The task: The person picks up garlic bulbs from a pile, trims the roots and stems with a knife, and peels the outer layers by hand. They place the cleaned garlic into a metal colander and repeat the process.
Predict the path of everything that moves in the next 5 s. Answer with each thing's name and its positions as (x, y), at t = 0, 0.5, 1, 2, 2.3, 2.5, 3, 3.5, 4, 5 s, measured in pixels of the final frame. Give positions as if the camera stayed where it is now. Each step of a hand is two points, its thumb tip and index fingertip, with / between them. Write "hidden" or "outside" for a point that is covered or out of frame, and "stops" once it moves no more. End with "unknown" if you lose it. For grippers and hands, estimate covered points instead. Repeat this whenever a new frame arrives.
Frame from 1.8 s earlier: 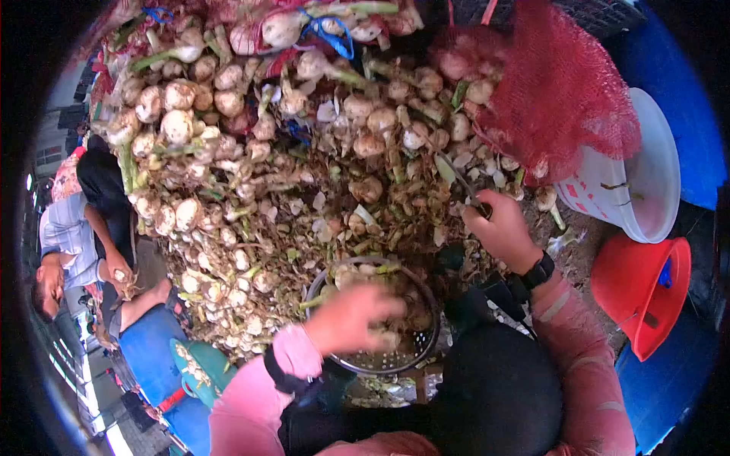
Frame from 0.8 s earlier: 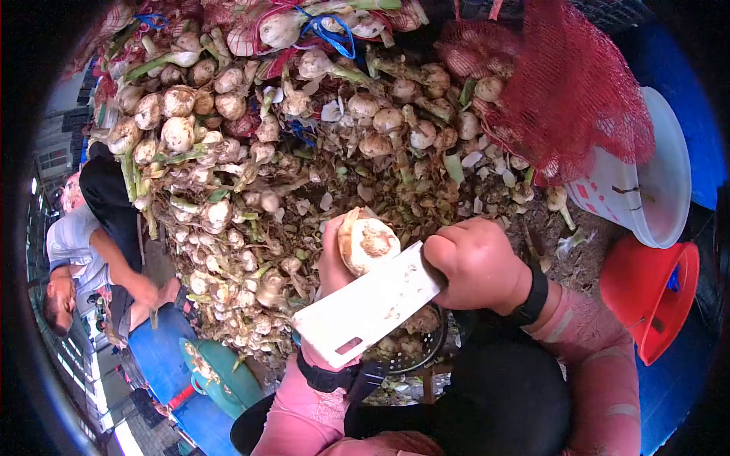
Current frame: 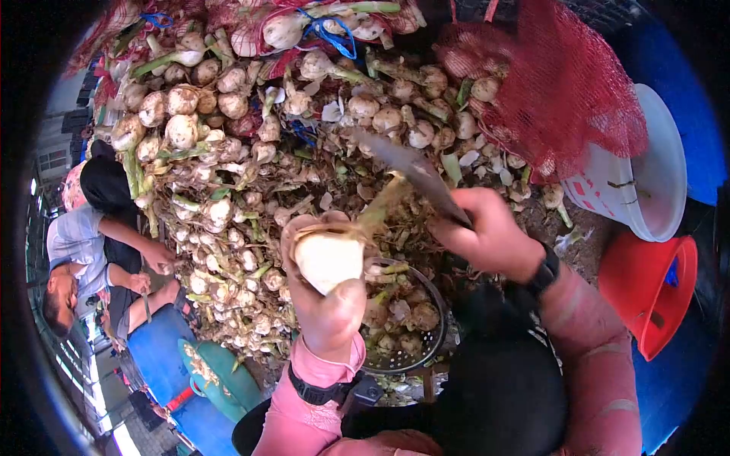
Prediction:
cleaver knife: (416, 177) (440, 179) (476, 155) (400, 256) (379, 309) (445, 196) (442, 188) (454, 186) (448, 167) (423, 195)
garlic bulb: (330, 259) (370, 313) hidden hidden hidden hidden hidden hidden hidden hidden
garlic bulb: (387, 119) (387, 119) (388, 121) (384, 224) (381, 257) (380, 258) (294, 281) (370, 312) (370, 312) hidden
garlic bulb: (363, 107) (363, 107) (363, 107) (363, 107) (363, 107) (363, 107) (363, 107) (363, 107) (356, 133) (343, 322)
left hand: (352, 275)/(303, 217) (369, 360)/(377, 345) (406, 198)/(397, 189) (420, 265)/(384, 205) (412, 270)/(370, 236) (419, 280)/(377, 230) (323, 299)/(288, 238) (339, 315)/(340, 299) (359, 152)/(348, 122) (401, 309)/(357, 269)
right hand: (436, 238)/(439, 228) (458, 205)/(468, 202) (475, 196)/(480, 193) (455, 253)/(466, 232) (437, 287)/(449, 268) (469, 226)/(479, 209) (452, 233)/(457, 234) (460, 210)/(469, 203) (457, 205)/(462, 199) (459, 227)/(466, 217)

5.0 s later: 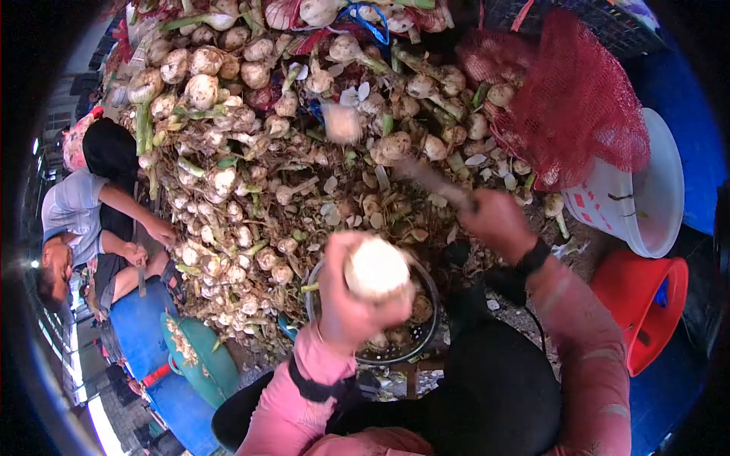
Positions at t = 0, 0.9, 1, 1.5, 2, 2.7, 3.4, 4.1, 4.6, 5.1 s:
cleaver knife: (433, 185) (416, 136) (385, 134) (347, 155) (298, 146) (395, 284) (421, 216) (439, 163) (418, 151) (375, 268)
garlic bulb: (376, 268) (366, 315) (364, 316) hidden hidden hidden hidden hidden hidden hidden
garlic bulb: (394, 147) (394, 147) (394, 147) (395, 138) (323, 192) (376, 241) (293, 258) (367, 296) stops
garlic bulb: hidden hidden hidden hidden hidden hidden hidden (280, 199) (286, 170) (365, 233)
left hand: (410, 285)/(370, 241) (373, 327)/(377, 296) (368, 333)/(375, 303) (393, 335)/(400, 305) (310, 203)/(335, 174) (404, 260)/(365, 214) (298, 288)/(286, 219) (281, 191)/(282, 206) (300, 183)/(279, 152) (394, 254)/(361, 219)
right hand: (465, 219)/(472, 210) (440, 179)/(454, 170) (425, 166)/(433, 157) (389, 156)/(391, 144) (332, 202)/(333, 167) (431, 253)/(441, 235) (452, 231)/(461, 225) (443, 202)/(452, 199) (433, 184)/(443, 170) (416, 249)/(427, 235)

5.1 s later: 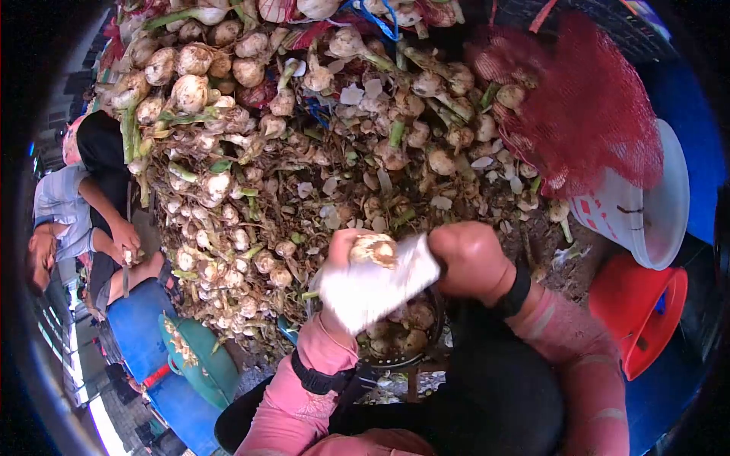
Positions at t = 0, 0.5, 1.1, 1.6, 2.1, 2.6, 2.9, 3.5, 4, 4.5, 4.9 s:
cleaver knife: (382, 285) (384, 237) (441, 199) (410, 183) (350, 334) (413, 211) (423, 247) (378, 259) (438, 181) (421, 199) (408, 196)
garlic bulb: (372, 252) (323, 292) (322, 289) (322, 289) hidden hidden hidden hidden hidden hidden hidden
garlic bulb: hidden hidden hidden (278, 233) (361, 270) (352, 257) (311, 283) (342, 232) (334, 272) (340, 286) (341, 341)
left hand: (403, 273)/(367, 237) (360, 306)/(305, 253) (297, 274)/(290, 257) (287, 253)/(270, 218) (391, 281)/(344, 243) (388, 272)/(337, 224) (337, 293)/(287, 240) (369, 289)/(332, 216) (361, 293)/(315, 239) (370, 309)/(335, 260) (294, 296)/(287, 284)
right hand: (424, 265)/(436, 251) (427, 272)/(431, 254) (436, 216)/(448, 207) (424, 216)/(437, 203) (410, 302)/(420, 288) (449, 227)/(460, 217) (419, 258)/(430, 239) (434, 254)/(446, 237) (462, 210)/(472, 203) (447, 231)/(459, 222) (430, 231)/(439, 216)

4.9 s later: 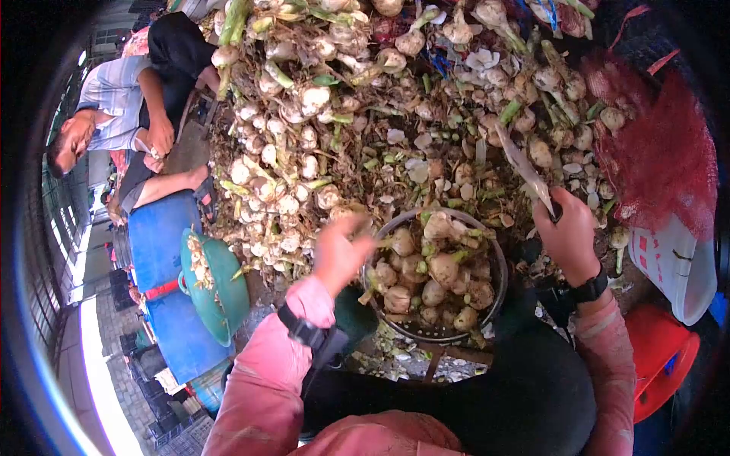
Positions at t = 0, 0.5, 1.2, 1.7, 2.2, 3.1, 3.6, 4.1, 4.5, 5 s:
cleaver knife: (526, 169) (505, 156) (484, 259) (570, 163) (546, 160) (444, 216) (530, 168) (530, 184) (572, 177) (570, 159)
garlic bulb: (341, 214) (338, 193) (506, 208) (472, 190) (413, 287) hidden hidden hidden hidden hidden
garlic bulb: (327, 197) (327, 197) (327, 197) (327, 197) (327, 197) (408, 171) (463, 243) (424, 203) (476, 288) (483, 289)
left hand: (367, 235)/(361, 222) (349, 200)/(337, 181) (534, 243)/(497, 173) (510, 224)/(451, 143) (405, 309)/(413, 279) (430, 205)/(404, 140) (500, 266)/(485, 187) (480, 238)/(416, 148) (476, 302)/(498, 276) (498, 129)/(485, 116)
right hand: (538, 208)/(547, 198) (526, 197)/(539, 197) (541, 250)/(557, 238) (576, 211)/(586, 203) (557, 190)/(565, 184) (503, 225)/(514, 211) (547, 206)/(553, 205) (564, 222)/(576, 214) (565, 198)/(570, 199) (568, 200)/(569, 196)

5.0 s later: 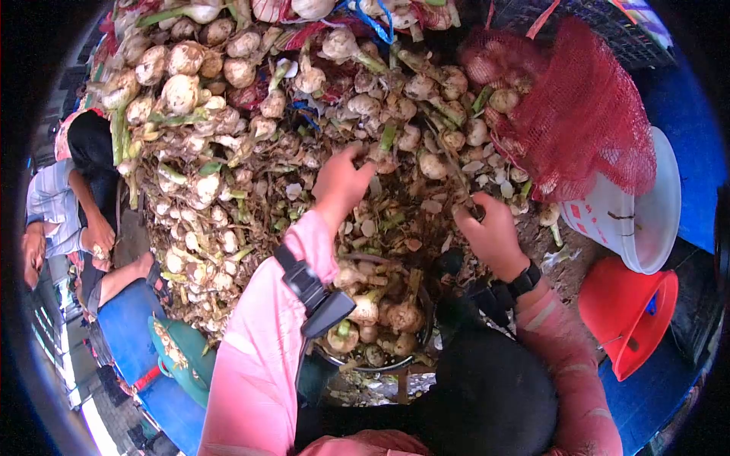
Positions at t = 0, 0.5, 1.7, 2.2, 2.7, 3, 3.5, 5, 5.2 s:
cleaver knife: (453, 169) (489, 140) (415, 208) (402, 184) (424, 137) (413, 131) (345, 290) (448, 182) (458, 183)
garlic bulb: (382, 160) (446, 165) (373, 266) (322, 303) (378, 347) (385, 345) hidden hidden hidden
garlic bulb: (432, 165) (432, 165) (432, 165) (432, 165) (432, 165) (430, 162) (328, 243) (365, 350) (356, 346)
left hand: (372, 163)/(360, 152) (403, 201)/(396, 182) (397, 311)/(350, 218) (338, 340)/(286, 226) (372, 370)/(389, 347) (356, 283)/(357, 269) (356, 257)/(318, 211) (365, 359)/(371, 335) (357, 218)/(365, 203)
right hand: (459, 213)/(463, 206) (475, 164)/(462, 172) (459, 225)/(468, 214) (438, 247)/(439, 235) (442, 175)/(457, 167) (424, 170)/(439, 164) (406, 269)/(422, 255) (464, 216)/(475, 214) (458, 214)/(469, 213)

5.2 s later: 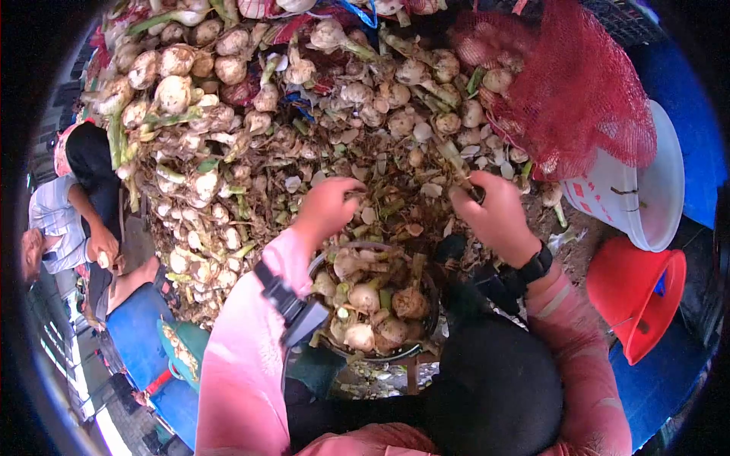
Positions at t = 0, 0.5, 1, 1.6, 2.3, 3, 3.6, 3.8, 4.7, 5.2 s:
cleaver knife: (454, 162) (446, 156) (458, 123) (350, 312) (393, 176) (391, 210) (450, 194) (454, 175) (456, 143) hidden
garlic bulb: hidden (351, 166) (427, 238) (363, 250) (327, 256) (317, 253) (327, 303) (328, 301) hidden hidden
garlic bulb: hidden hidden hidden hidden hidden hidden hidden hidden (355, 166) (329, 163)
left hand: (355, 205)/(362, 190) (356, 194)/(344, 157) (437, 266)/(403, 206) (391, 257)/(344, 217) (349, 263)/(296, 202) (346, 264)/(307, 221) (332, 302)/(321, 275) (306, 242)/(302, 226) (375, 177)/(363, 164) (348, 179)/(325, 131)
right hand: (455, 193)/(468, 192) (442, 182)/(451, 180) (425, 204)/(418, 197) (421, 273)/(432, 258) (429, 244)/(433, 234) (431, 243)/(435, 235) (453, 219)/(460, 210) (459, 210)/(464, 204) (462, 187)/(463, 185) (464, 217)/(468, 209)

